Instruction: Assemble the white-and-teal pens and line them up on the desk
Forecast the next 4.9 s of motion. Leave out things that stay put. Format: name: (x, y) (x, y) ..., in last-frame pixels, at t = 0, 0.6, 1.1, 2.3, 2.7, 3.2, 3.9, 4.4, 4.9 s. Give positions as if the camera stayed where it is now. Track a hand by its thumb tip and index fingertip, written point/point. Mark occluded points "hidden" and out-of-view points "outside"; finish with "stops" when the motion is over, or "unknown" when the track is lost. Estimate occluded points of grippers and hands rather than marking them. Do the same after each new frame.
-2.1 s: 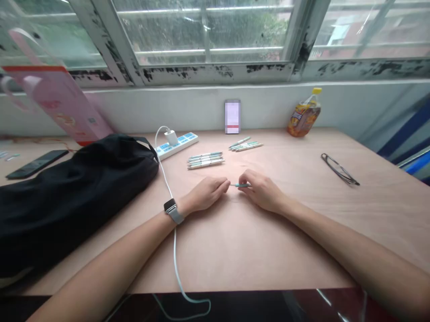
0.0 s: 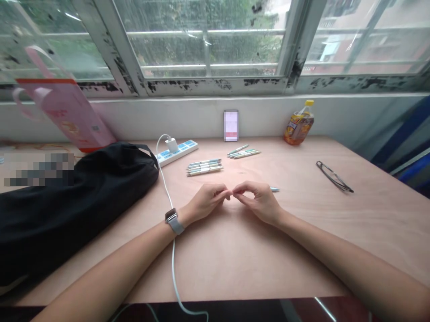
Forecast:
white pen with blue grip: (263, 190) (263, 189) (253, 188) (244, 192) (241, 191) stops
left hand: (233, 189)/(228, 201) (232, 195)/(231, 202) (226, 187)/(226, 188) (229, 193)/(228, 198) stops
right hand: (235, 193)/(232, 194) (234, 197)/(235, 200) (252, 188)/(251, 187) (249, 192)/(242, 192) (244, 193)/(242, 193) (245, 193)/(246, 192) (244, 192)/(248, 192) (244, 191)/(246, 195) (242, 192)/(246, 197)

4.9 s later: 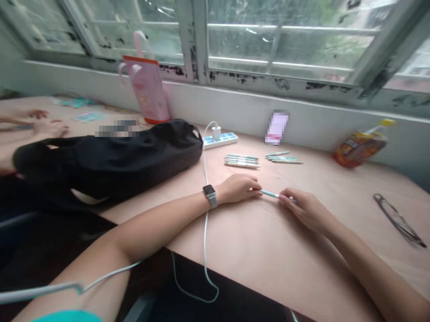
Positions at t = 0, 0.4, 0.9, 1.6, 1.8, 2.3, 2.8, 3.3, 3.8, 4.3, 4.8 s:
white pen with blue grip: (277, 196) (273, 195) (276, 191) (249, 172) (249, 171) (246, 171) (243, 169) stops
white pen with cream grip: (288, 162) (288, 162) (288, 162) (286, 165) (286, 168) (276, 184) (276, 186) (275, 190) stops
left hand: (262, 194)/(260, 194) (260, 191)/(256, 193) (261, 189)/(261, 188) (240, 171)/(241, 166) (241, 171)/(243, 167) (241, 169)/(239, 170) (259, 187)/(259, 183) (263, 186)/(251, 194) stops
right hand: (279, 196)/(279, 203) (275, 198)/(279, 202) (283, 199)/(280, 195) (287, 164)/(284, 162) (287, 166)/(285, 166) (279, 186)/(272, 184) (277, 189)/(270, 186) (274, 192)/(273, 192) (272, 193)/(269, 194) stops

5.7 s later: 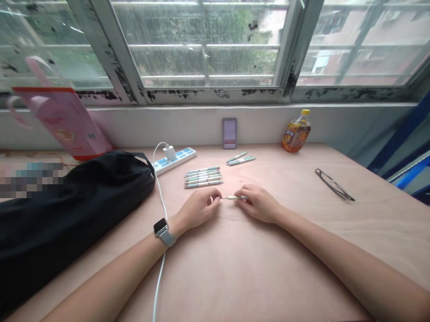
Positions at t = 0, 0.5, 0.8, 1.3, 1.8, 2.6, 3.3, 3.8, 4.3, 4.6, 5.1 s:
white pen with cream grip: (240, 198) (239, 199) (239, 201) (250, 193) (257, 194) (258, 193) (260, 194) (259, 194) (260, 195) (260, 194) (254, 196)
left hand: (219, 198)/(221, 201) (223, 201)/(224, 201) (218, 203)/(218, 209) (212, 195)/(213, 200) (216, 200)/(218, 204) (219, 198)/(220, 202) (224, 201)/(226, 205) (227, 200)/(227, 199) (229, 204)/(226, 205) (230, 206)/(226, 208) (225, 200)/(224, 201)
right hand: (238, 200)/(235, 200) (237, 201)/(233, 200) (237, 203)/(231, 202) (249, 194)/(244, 194) (237, 198)/(236, 200) (242, 198)/(237, 192) (231, 203)/(233, 203) (237, 196)/(238, 200) (232, 202)/(232, 205) (232, 204)/(232, 206) (256, 197)/(253, 196)

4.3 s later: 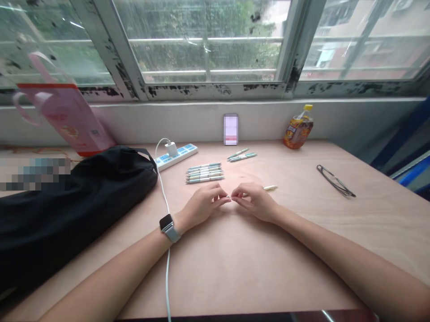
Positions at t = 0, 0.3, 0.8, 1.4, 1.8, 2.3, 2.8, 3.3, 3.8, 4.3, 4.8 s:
white pen with cream grip: (261, 190) (261, 189) (255, 191) (247, 192) (245, 193) (249, 191) (245, 193) (245, 193) (239, 192) stops
right hand: (233, 197)/(233, 200) (232, 199)/(233, 200) (257, 192)/(254, 192) (250, 193)/(248, 194) (247, 194)/(245, 195) (250, 193)/(249, 193) (249, 195)/(247, 195) (249, 195)/(247, 195) (241, 192)/(239, 195) (242, 192)/(241, 195) (241, 194)/(242, 192)

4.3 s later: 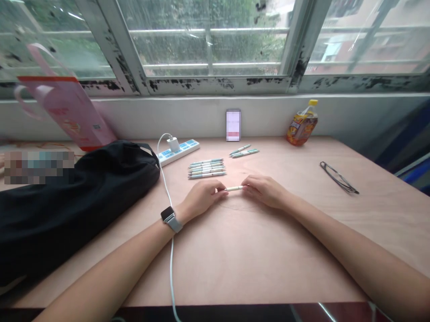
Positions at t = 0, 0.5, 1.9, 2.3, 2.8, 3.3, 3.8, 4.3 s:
white pen with cream grip: (239, 188) (240, 188) (236, 189) (236, 187) (242, 181) (224, 182) (218, 185) (209, 177)
left hand: (228, 193)/(227, 193) (228, 192)/(226, 193) (222, 189)/(220, 191) (224, 187)/(221, 194) (231, 190)/(231, 179) (233, 186)/(234, 187) (203, 170)/(204, 172) (202, 175)/(202, 179)
right hand: (244, 188)/(243, 191) (243, 190)/(245, 188) (248, 189)/(249, 190) (249, 182)/(249, 189) (242, 178)/(246, 179) (237, 187)/(231, 190) (235, 185)/(233, 186) (249, 157)/(244, 153)

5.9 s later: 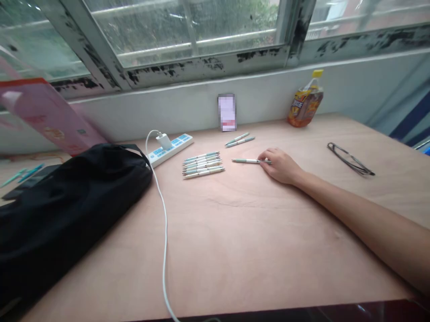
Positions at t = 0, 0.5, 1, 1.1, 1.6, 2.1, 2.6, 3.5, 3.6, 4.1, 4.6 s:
white pen with teal grip: (250, 161) (248, 161) (252, 164) (252, 165) (241, 184) (239, 186) (238, 189) (237, 187) (237, 187) (236, 188) (242, 184)
right hand: (260, 161)/(257, 162) (260, 161)/(254, 161) (256, 164)/(252, 163) (255, 164)/(252, 165) (241, 184)/(240, 189) (236, 188)/(242, 190) (240, 192)/(237, 186) (241, 188)/(239, 188) (240, 189)/(235, 186) (238, 189)/(238, 190) (243, 186)/(240, 186)

